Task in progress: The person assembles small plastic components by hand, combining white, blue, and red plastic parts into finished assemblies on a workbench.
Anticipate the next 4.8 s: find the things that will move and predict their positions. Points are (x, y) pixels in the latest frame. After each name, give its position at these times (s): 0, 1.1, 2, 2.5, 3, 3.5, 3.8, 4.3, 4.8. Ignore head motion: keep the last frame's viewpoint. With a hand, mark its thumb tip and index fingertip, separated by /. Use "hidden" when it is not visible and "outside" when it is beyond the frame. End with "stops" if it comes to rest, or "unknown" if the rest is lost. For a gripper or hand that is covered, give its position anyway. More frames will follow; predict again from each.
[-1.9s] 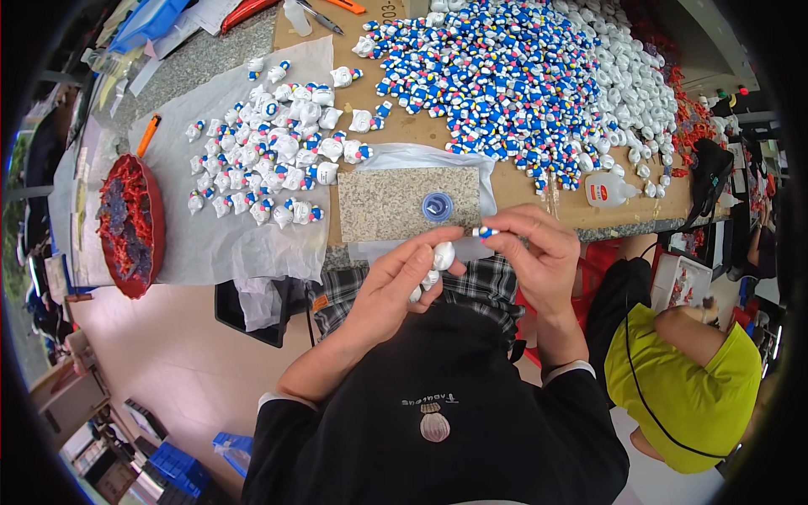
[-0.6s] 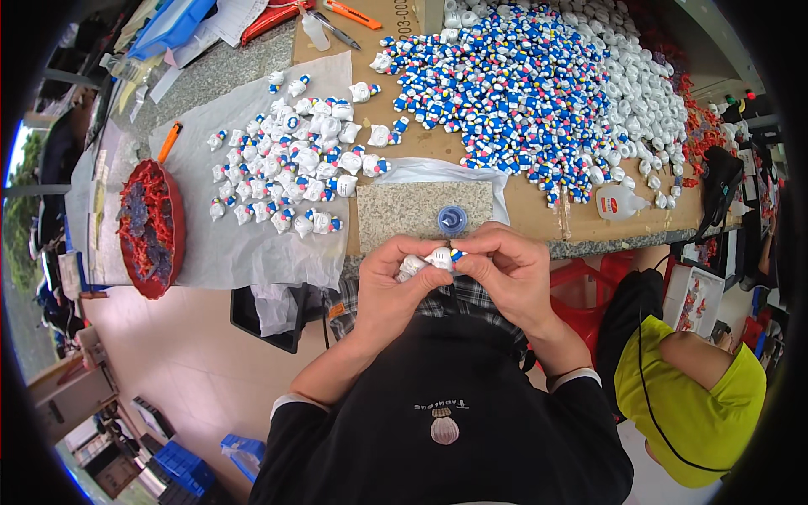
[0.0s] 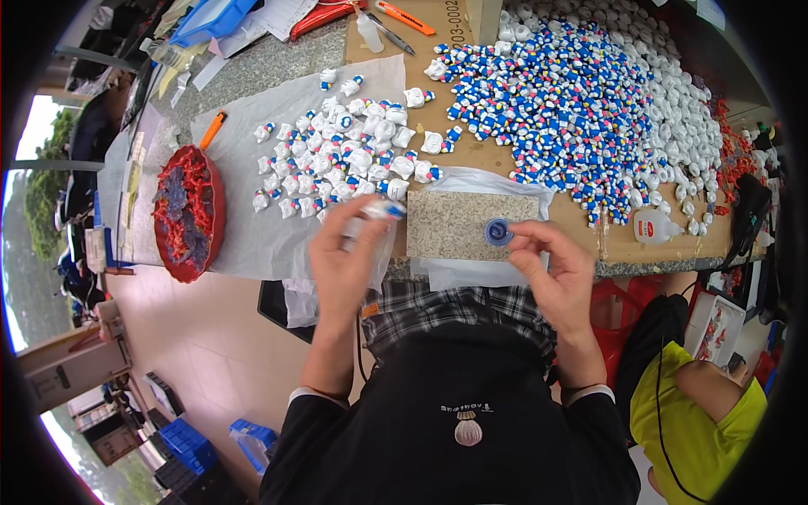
white figurine head: hidden (457, 276) (473, 281) (452, 263) (472, 269) (439, 235) hidden hidden hidden
white figurine head: hidden hidden (439, 292) (417, 278) (430, 279) (403, 258) (416, 264) (440, 274) (433, 262)
blue figurine body: hidden (549, 261) (501, 269) (488, 235) (488, 266) (457, 241) hidden hidden hidden
blue figurine body: hidden hidden hidden hidden hidden hidden (578, 187) (516, 261) (489, 233)
left hand: (379, 223)/(374, 203) (452, 279)/(469, 251) (472, 287)/(487, 270) (450, 273)/(455, 238) (477, 284)/(474, 250) (437, 246)/(433, 214) (311, 162)/(297, 143) (477, 261)/(479, 241) (450, 273)/(449, 233)
right hand: (515, 252)/(515, 232) (533, 272)/(546, 249) (505, 278)/(502, 254) (502, 246)/(496, 231) (492, 272)/(487, 254) (497, 252)/(496, 228) (583, 199)/(589, 183) (524, 263)/(521, 247) (500, 243)/(501, 224)

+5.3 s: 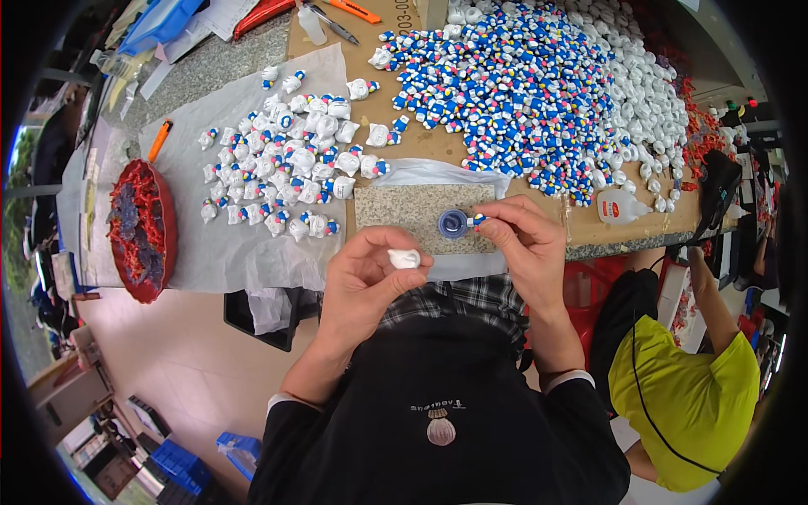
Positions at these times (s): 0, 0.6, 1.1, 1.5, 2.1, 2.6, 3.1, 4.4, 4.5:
white figurine head: (404, 259) (433, 259) (434, 255) (371, 231) hidden hidden hidden hidden hidden
blue figurine body: (476, 221) (452, 259) (447, 255) (391, 237) hidden hidden hidden hidden hidden
left hand: (419, 277)/(417, 236) (440, 280)/(427, 243) (444, 276)/(434, 242) (372, 238)/(358, 208) (203, 141)/(193, 138) outside outside (449, 265)/(469, 262) (455, 277)/(475, 271)
right hand: (483, 226)/(478, 209) (456, 266)/(452, 245) (446, 265)/(446, 246) (442, 262)/(434, 228) (538, 201)/(543, 188) (514, 188)/(527, 167) (514, 186)/(525, 165) (480, 292)/(487, 262) (478, 299)/(486, 267)

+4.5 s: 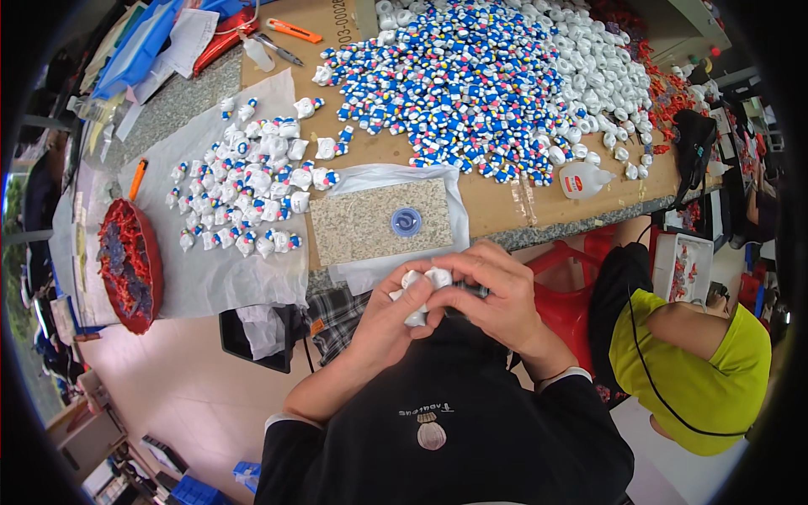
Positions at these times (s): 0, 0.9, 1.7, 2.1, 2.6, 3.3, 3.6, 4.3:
white figurine head: (438, 278) (424, 277) (392, 263) (401, 261) (384, 264) hidden hidden hidden
white figurine head: (413, 280) (392, 281) (362, 276) (371, 271) (358, 273) (197, 259) (320, 254) (382, 275)
white figurine head: (399, 297) (380, 296) (352, 294) (362, 289) (351, 291) (199, 282) (324, 281) (354, 295)
white figurine head: (415, 316) (403, 312) hidden hidden hidden hidden (321, 304) (372, 315)
blue figurine body: hidden (491, 183) (415, 215) (415, 257) (396, 261) hidden hidden hidden
blue figurine body: hidden hidden hidden hidden hidden hidden (478, 172) (490, 200)
left hand: (414, 274)/(437, 266) (406, 273)/(425, 261) (384, 271)/(391, 253) (398, 270)/(400, 253) (383, 271)/(377, 258) (202, 250)/(196, 237) (289, 250)/(329, 232) (363, 270)/(392, 258)
right hand: (441, 292)/(442, 259) (499, 190)/(497, 174) (426, 224)/(420, 209) (422, 263)/(414, 249) (399, 270)/(390, 249) (516, 188)/(518, 172) (485, 182)/(490, 163) (495, 204)/(495, 188)

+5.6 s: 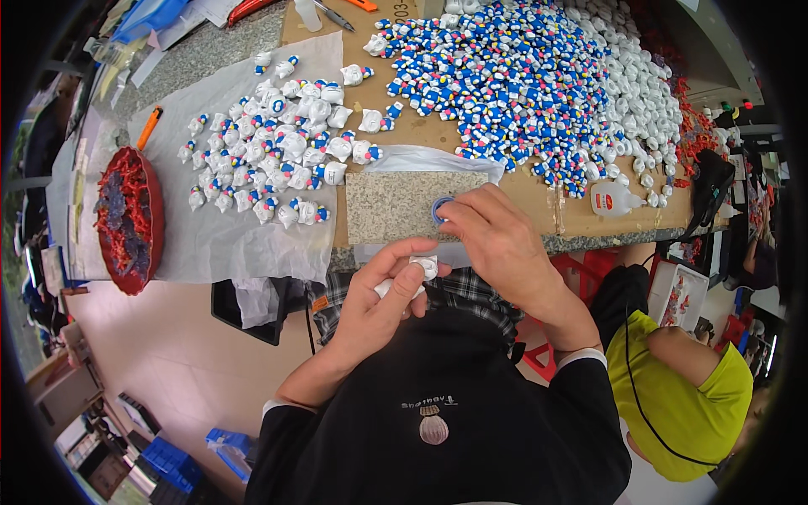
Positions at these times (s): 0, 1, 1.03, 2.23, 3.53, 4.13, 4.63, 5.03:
white figurine head: (424, 266) (425, 248) (426, 247) hidden hidden hidden hidden hidden
white figurine head: (385, 289) (388, 266) (388, 267) (186, 217) (411, 273) (409, 255) (416, 239) (430, 245)
white figurine head: (415, 290) (404, 253) (404, 254) hidden (400, 302) (394, 292) (399, 282) (404, 263)
blue figurine body: (446, 218) (444, 248) (444, 248) hidden hidden hidden hidden hidden
blue figurine body: hidden hidden hidden (519, 159) (445, 211) (472, 222) (448, 242) (447, 249)
left hand: (417, 265)/(433, 247) (428, 258)/(418, 235) (430, 260)/(418, 236) (198, 190)/(188, 191) (380, 229)/(413, 270) (400, 251)/(422, 246) (396, 236)/(424, 215) (437, 262)/(440, 230)
right hand: (452, 227)/(449, 213) (453, 252)/(445, 236) (450, 255)/(444, 238) (530, 170)/(525, 147) (464, 221)/(457, 202) (479, 223)/(472, 207) (457, 248)/(448, 230) (447, 260)/(450, 244)

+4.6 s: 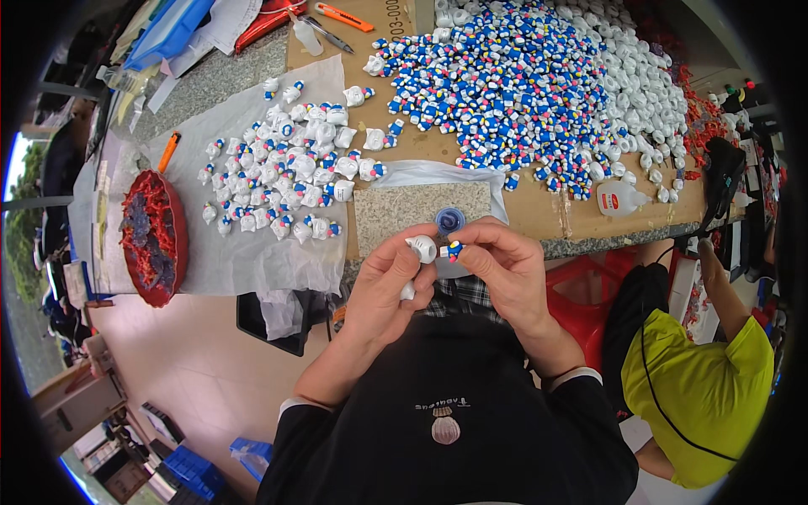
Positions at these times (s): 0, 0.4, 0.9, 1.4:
white figurine head: (422, 249) (436, 255) (284, 198) hidden
white figurine head: (407, 290) (412, 272) (325, 256) (253, 241)
blue figurine body: (452, 250) (451, 257) (300, 193) hidden
blue figurine body: (511, 181) (511, 181) (511, 181) (527, 184)
left hand: (402, 247)/(429, 226) (443, 270)/(445, 239) (287, 200)/(288, 188) (237, 208)/(235, 183)
right hand: (461, 256)/(451, 239) (452, 268)/(453, 253) (528, 198)/(530, 183) (529, 196)/(532, 179)

